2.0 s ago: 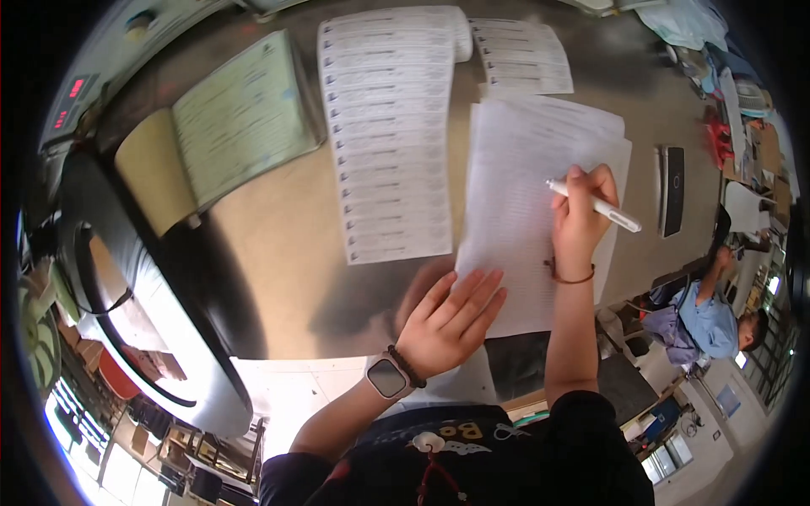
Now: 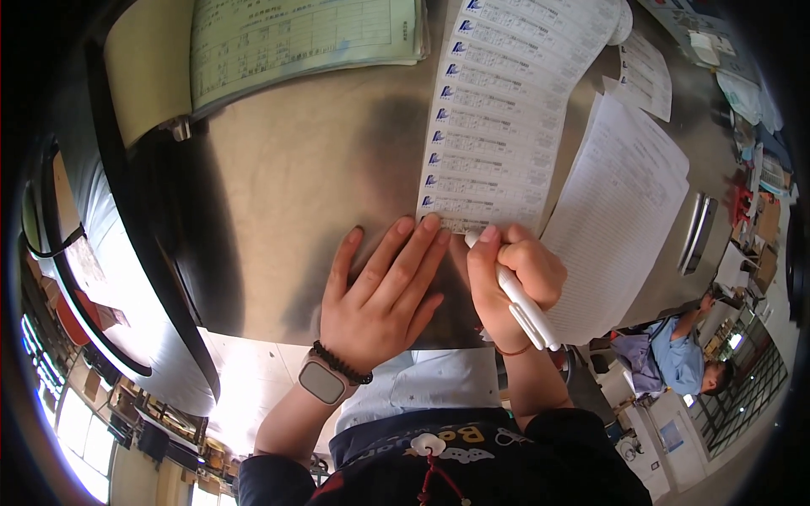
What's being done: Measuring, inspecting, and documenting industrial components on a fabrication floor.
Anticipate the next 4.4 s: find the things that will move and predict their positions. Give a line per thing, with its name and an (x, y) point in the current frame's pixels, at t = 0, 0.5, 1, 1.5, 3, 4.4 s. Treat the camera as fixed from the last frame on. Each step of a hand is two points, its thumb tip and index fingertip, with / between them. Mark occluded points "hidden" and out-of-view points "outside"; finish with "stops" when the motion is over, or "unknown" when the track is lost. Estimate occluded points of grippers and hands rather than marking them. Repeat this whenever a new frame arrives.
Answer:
white pen: (514, 291) (597, 298) (624, 272) (621, 271) stops
left hand: (431, 292)/(439, 239) (412, 311)/(414, 243) unknown
right hand: (485, 228)/(509, 273) (579, 252)/(584, 254) (623, 234)/(619, 243) (620, 234)/(617, 241) stops

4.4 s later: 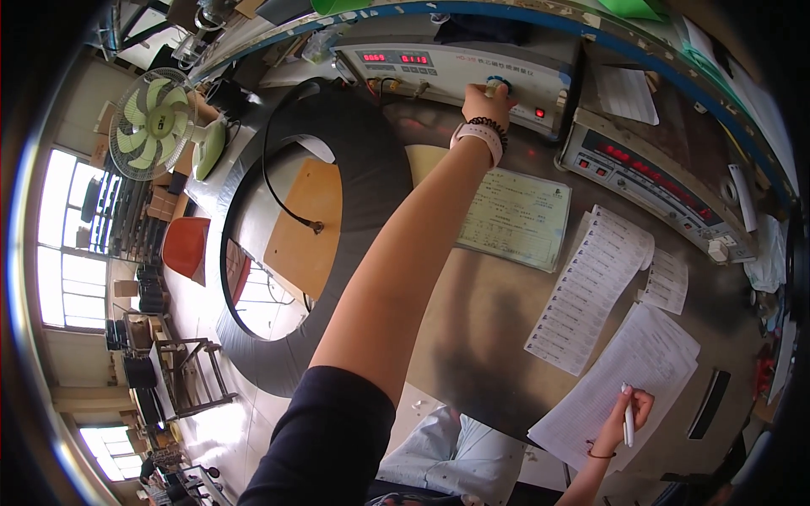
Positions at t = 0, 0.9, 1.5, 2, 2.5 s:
white pen: (628, 416) (650, 424) (628, 421) (547, 142) (540, 95)
left hand: (505, 87)/(488, 88) (504, 372)/(524, 350) (511, 386)/(535, 357) (520, 382)/(541, 352) (521, 382)/(540, 351)
right hand: (630, 391)/(630, 397) (655, 406)/(652, 411) (626, 398)/(631, 398) (523, 120)/(519, 130) (511, 80)/(513, 86)

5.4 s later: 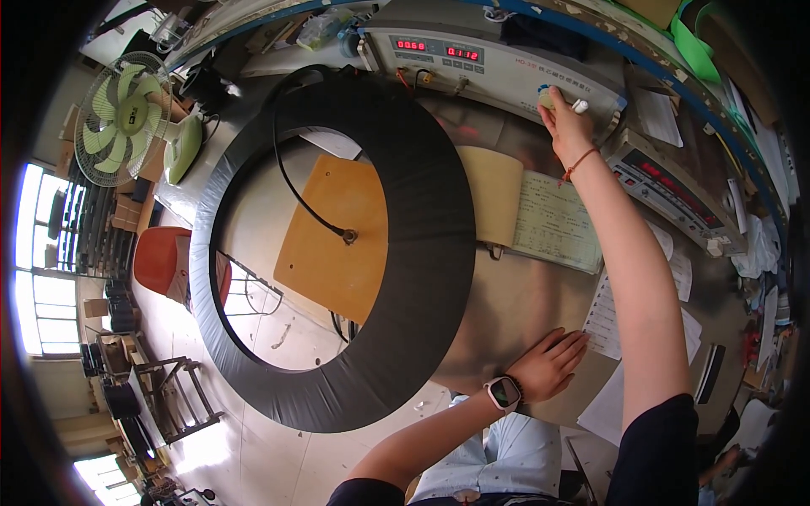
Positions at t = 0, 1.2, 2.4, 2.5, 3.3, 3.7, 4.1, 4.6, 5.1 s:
white pen: (575, 108) (501, 198) (543, 189) (549, 171) (565, 103) (567, 104) stops
cream and blue tester knob: (547, 96) (567, 102) (567, 102) (567, 102) (546, 95) stops
right hand: (548, 88)/(550, 97) (486, 177)/(501, 175) (512, 189)/(515, 195) (521, 159)/(521, 166) (542, 88)/(548, 92) stops

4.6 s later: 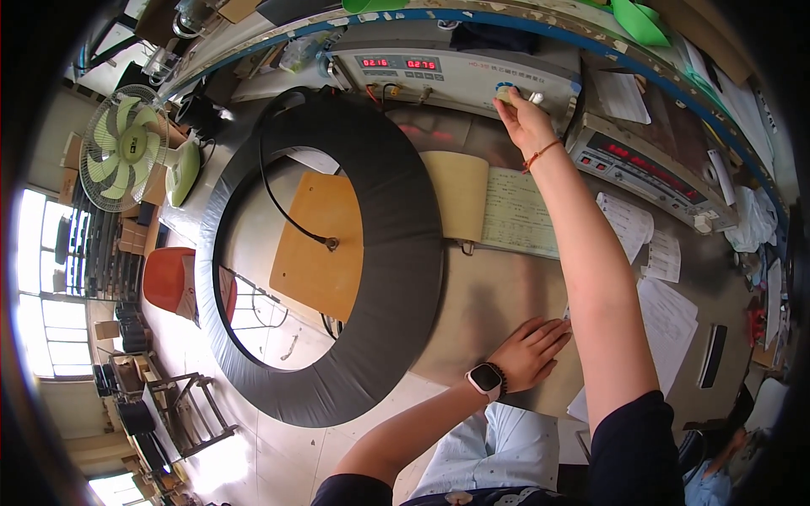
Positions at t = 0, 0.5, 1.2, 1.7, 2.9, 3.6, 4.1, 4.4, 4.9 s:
white pen: (534, 99) (535, 100) (537, 101) (629, 351) (628, 349) (650, 365) (636, 363) (627, 354) (631, 312)
right hand: (508, 87)/(508, 90) (510, 88)/(507, 90) (516, 90)/(513, 91) (607, 332)/(602, 334) (611, 332)/(614, 340) (643, 348)/(648, 342) (633, 363)/(641, 341) (635, 364)/(644, 340) (630, 368)/(638, 338)

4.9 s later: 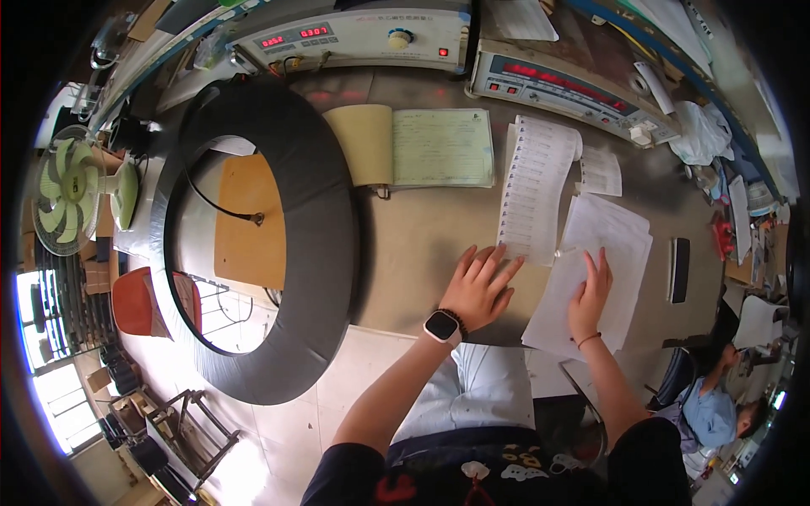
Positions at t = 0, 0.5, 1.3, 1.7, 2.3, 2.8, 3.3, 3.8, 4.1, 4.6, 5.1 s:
black and orange tape measure: hidden hidden hidden hidden hidden hidden hidden hidden (247, 78) (193, 93) (226, 211)
left hand: (512, 291)/(524, 258) (452, 326)/(446, 300) (336, 339)/(302, 319) unknown
right hand: (590, 287)/(591, 255) (569, 267)/(573, 246) (433, 393)/(424, 387) unknown

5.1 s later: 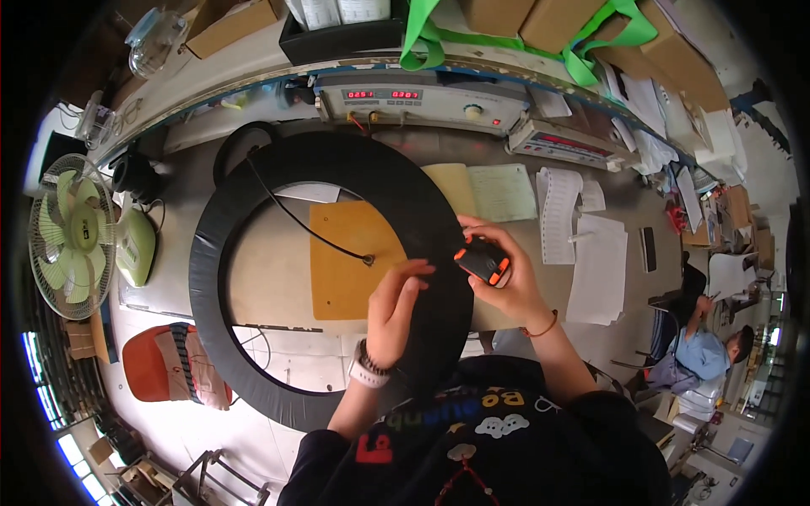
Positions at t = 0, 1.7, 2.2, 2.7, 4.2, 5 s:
black and orange tape measure: (483, 261) (535, 361) (501, 331) (504, 361) (489, 357) (526, 274)
left hand: (410, 282)/(418, 266) (160, 289)/(164, 282) (273, 295)/(288, 286) (289, 298)/(292, 286) (461, 346)/(463, 341) (231, 399)/(237, 392)
right hand: (472, 278)/(471, 230) (530, 359)/(540, 358) (492, 331)/(498, 334) (494, 359)/(501, 360) (480, 349)/(477, 352) (520, 273)/(531, 260)

